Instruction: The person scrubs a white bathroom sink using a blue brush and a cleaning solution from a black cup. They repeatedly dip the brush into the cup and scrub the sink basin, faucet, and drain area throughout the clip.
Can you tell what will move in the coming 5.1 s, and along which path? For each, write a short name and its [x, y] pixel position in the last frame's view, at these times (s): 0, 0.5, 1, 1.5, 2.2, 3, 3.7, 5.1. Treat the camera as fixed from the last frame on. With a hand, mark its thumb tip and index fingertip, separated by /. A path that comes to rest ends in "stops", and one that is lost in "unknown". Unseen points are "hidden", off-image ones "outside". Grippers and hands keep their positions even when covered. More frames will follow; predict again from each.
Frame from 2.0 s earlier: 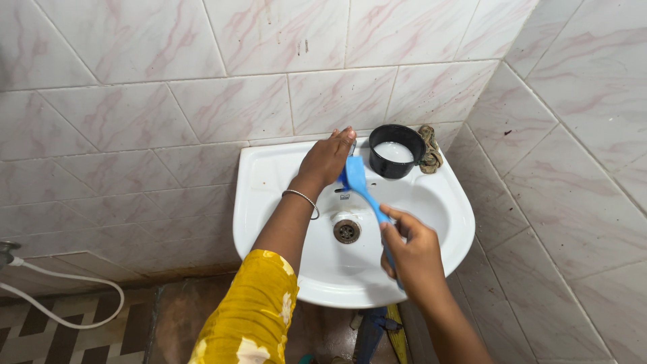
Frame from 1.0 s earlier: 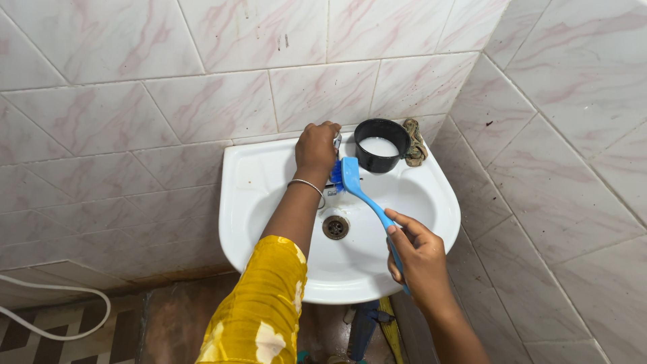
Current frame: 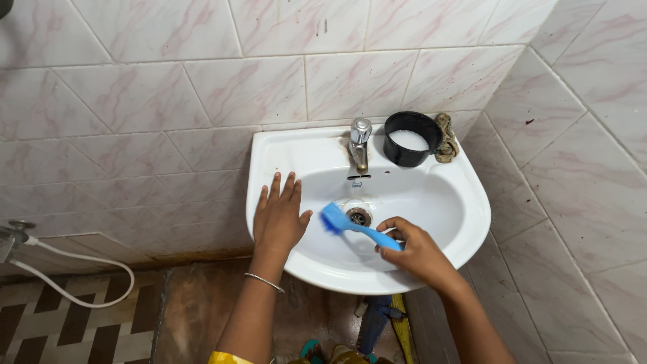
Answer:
blue scrub brush: [360, 229] [366, 228] [367, 239] [380, 238] [375, 244] [378, 246] [407, 225] [375, 229]
left hand: [310, 213]/[297, 181] [309, 211]/[297, 182] [310, 211]/[296, 182] [310, 210]/[297, 182] [310, 210]/[298, 184] [310, 210]/[300, 190] stops
right hand: [382, 253]/[379, 236] [395, 242]/[393, 234] [394, 251]/[394, 240] [400, 250]/[404, 243] [399, 259]/[399, 250] [401, 259]/[399, 250] [409, 243]/[414, 230] [393, 250]/[395, 240]

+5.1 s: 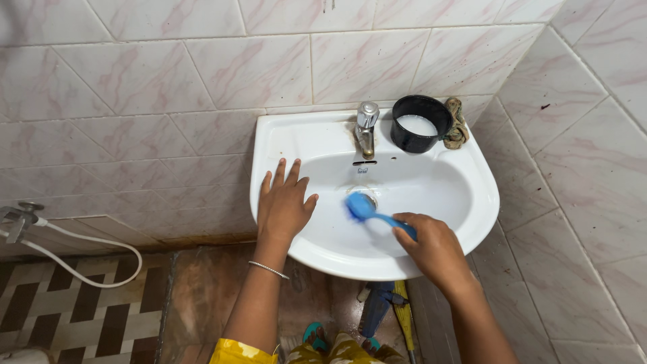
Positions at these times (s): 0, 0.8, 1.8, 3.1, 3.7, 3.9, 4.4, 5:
blue scrub brush: [379, 216] [395, 210] [388, 232] [388, 229] [391, 215] [377, 216] [384, 222] [376, 213]
right hand: [397, 237]/[400, 228] [402, 228]/[402, 214] [403, 251]/[404, 242] [399, 247]/[405, 234] [418, 218]/[420, 205] [404, 219]/[405, 210] [403, 222]/[413, 216] [392, 207]/[401, 200]

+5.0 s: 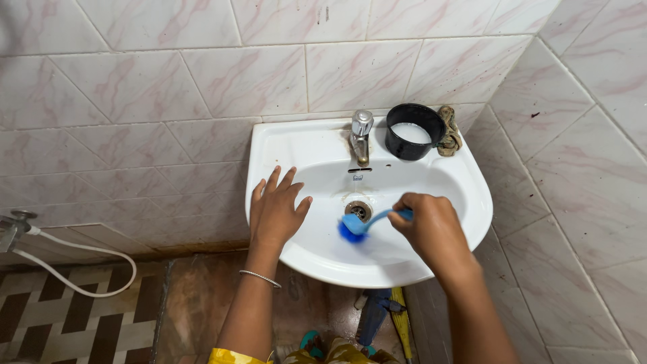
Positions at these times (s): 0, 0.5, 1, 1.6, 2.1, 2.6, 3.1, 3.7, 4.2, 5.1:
blue scrub brush: [372, 220] [359, 214] [354, 216] [352, 216] [345, 221] [358, 222] [387, 215] [367, 226] [394, 219] [406, 219]
right hand: [387, 214]/[396, 207] [380, 213]/[388, 208] [384, 225]/[386, 220] [376, 234]/[380, 228] [366, 243]/[368, 235] [386, 240]/[388, 235] [398, 229]/[402, 222] [394, 237]/[395, 233] [406, 233]/[409, 226] [415, 232]/[419, 226]

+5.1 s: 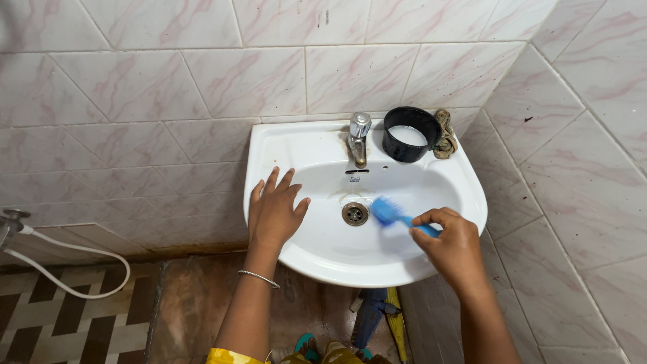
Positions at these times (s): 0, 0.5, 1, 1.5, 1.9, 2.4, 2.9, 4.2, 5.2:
blue scrub brush: [403, 219] [386, 217] [369, 214] [361, 216] [368, 217] [368, 217] [365, 215] [379, 220] [375, 234]
left hand: [307, 200]/[299, 188] [307, 201]/[299, 188] [306, 200]/[298, 187] [314, 187]/[306, 173] [381, 133]/[357, 111] [378, 132]/[360, 117] [370, 141]/[354, 122] [310, 195]/[305, 162] [309, 193]/[306, 162]
right hand: [412, 233]/[416, 227] [402, 238]/[403, 224] [385, 232]/[382, 217] [382, 233]/[375, 216] [385, 233]/[377, 214] [384, 233]/[379, 216] [382, 232]/[378, 216] [401, 233]/[403, 226] [401, 239]/[401, 235]

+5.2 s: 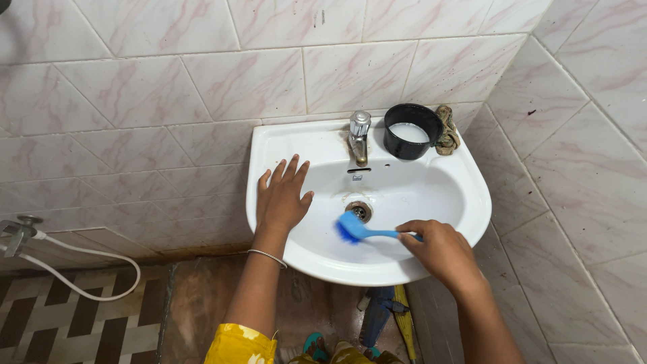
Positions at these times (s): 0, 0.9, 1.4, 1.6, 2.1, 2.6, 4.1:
blue scrub brush: [375, 233] [403, 225] [393, 222] [424, 206] [367, 225] [406, 198] [373, 206]
right hand: [401, 237]/[401, 233] [416, 237]/[414, 230] [413, 242]/[406, 230] [437, 227]/[434, 216] [389, 238]/[384, 229] [425, 218]/[427, 206] [390, 222]/[389, 214]

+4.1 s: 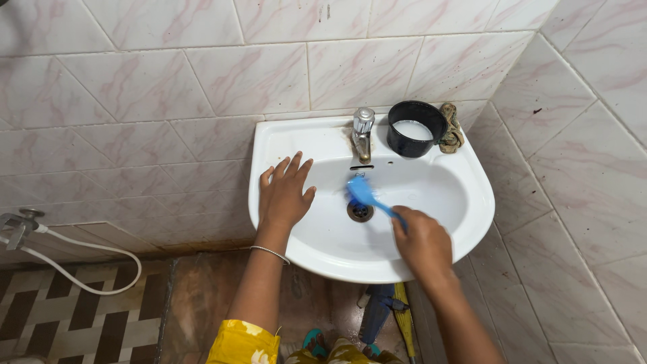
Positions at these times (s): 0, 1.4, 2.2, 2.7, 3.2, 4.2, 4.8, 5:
blue scrub brush: [377, 204] [421, 200] [425, 201] [402, 224] [401, 219] [355, 226] [349, 224] [373, 215]
right hand: [394, 221]/[394, 212] [443, 202]/[443, 196] [445, 199]/[444, 193] [431, 217]/[429, 212] [423, 216]/[421, 210] [392, 225]/[386, 222] [384, 227]/[377, 222] [389, 219]/[386, 212]

